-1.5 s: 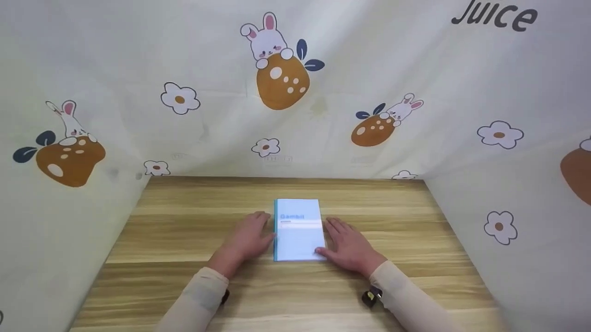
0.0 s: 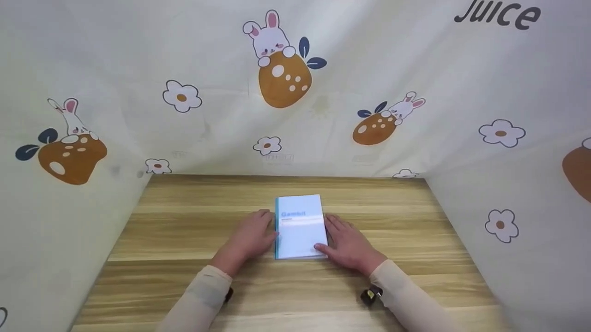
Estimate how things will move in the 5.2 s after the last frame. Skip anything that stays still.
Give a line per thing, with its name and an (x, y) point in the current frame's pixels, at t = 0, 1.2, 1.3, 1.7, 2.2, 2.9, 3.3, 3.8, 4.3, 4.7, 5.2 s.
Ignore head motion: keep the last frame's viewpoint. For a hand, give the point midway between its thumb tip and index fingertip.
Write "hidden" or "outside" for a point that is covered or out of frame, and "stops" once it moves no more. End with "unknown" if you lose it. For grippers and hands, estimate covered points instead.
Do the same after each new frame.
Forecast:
light blue notebook: (301, 227) (300, 225) (301, 225) (301, 225) (301, 225) (300, 226) (290, 224) (282, 224) (277, 226) stops
left hand: (273, 226) (314, 232) (315, 232) (314, 232) (312, 231) (285, 223) (255, 218) (247, 227) (251, 231) (256, 231) (257, 233)
right hand: (317, 234) (313, 221) (313, 221) (313, 221) (318, 219) (325, 221) (326, 221) (329, 222) (328, 225) (327, 227) (325, 230)

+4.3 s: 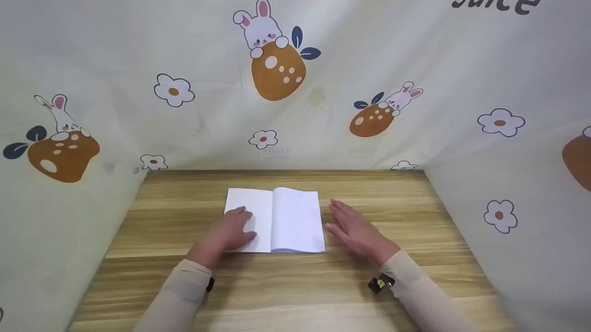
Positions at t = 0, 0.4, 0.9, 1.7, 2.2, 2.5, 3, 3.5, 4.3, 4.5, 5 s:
right hand: (326, 218) (324, 220) (322, 223) (310, 227) (302, 229) unknown

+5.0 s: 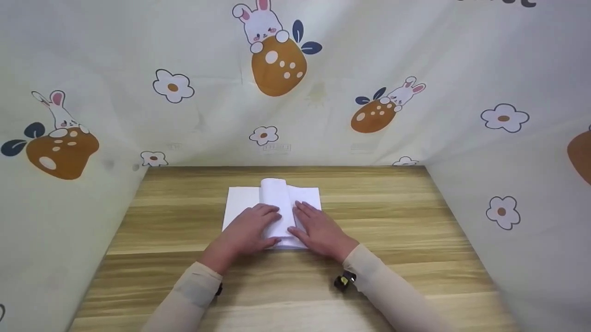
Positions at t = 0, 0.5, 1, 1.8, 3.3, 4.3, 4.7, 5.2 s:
left hand: (278, 230) (268, 220) (254, 216) (248, 219) (257, 223) stops
right hand: (289, 220) (301, 226) (309, 229) (314, 230) (312, 224) (304, 218) (300, 220) (296, 220)

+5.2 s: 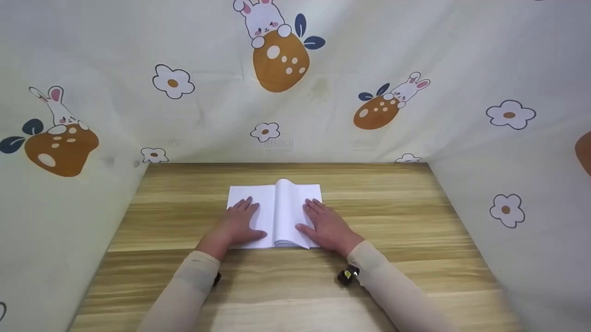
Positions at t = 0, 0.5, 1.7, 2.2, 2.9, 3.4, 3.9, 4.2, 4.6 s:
left hand: (258, 220) (258, 221) (288, 231) (283, 227) (262, 216) (248, 217) (231, 214) (228, 217) (226, 221)

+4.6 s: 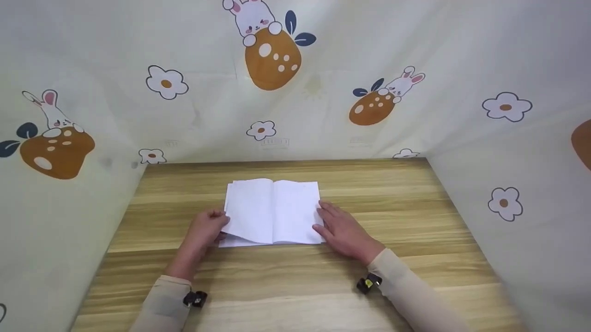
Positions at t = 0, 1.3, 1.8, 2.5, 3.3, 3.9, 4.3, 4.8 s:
left hand: (224, 220) (215, 235) (240, 221) (259, 223) (261, 225) unknown

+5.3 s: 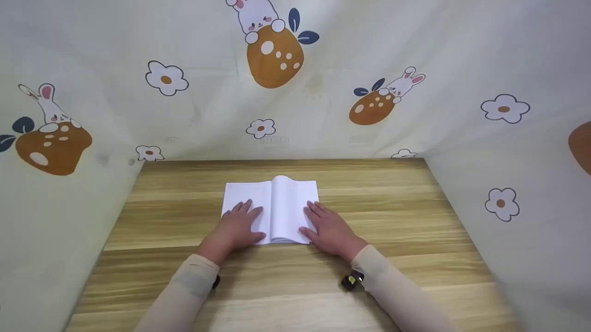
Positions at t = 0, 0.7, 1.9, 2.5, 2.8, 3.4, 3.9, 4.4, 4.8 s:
left hand: (260, 223) (260, 223) (265, 216) (283, 228) (281, 228) (277, 222) (266, 210) (257, 210) (246, 211)

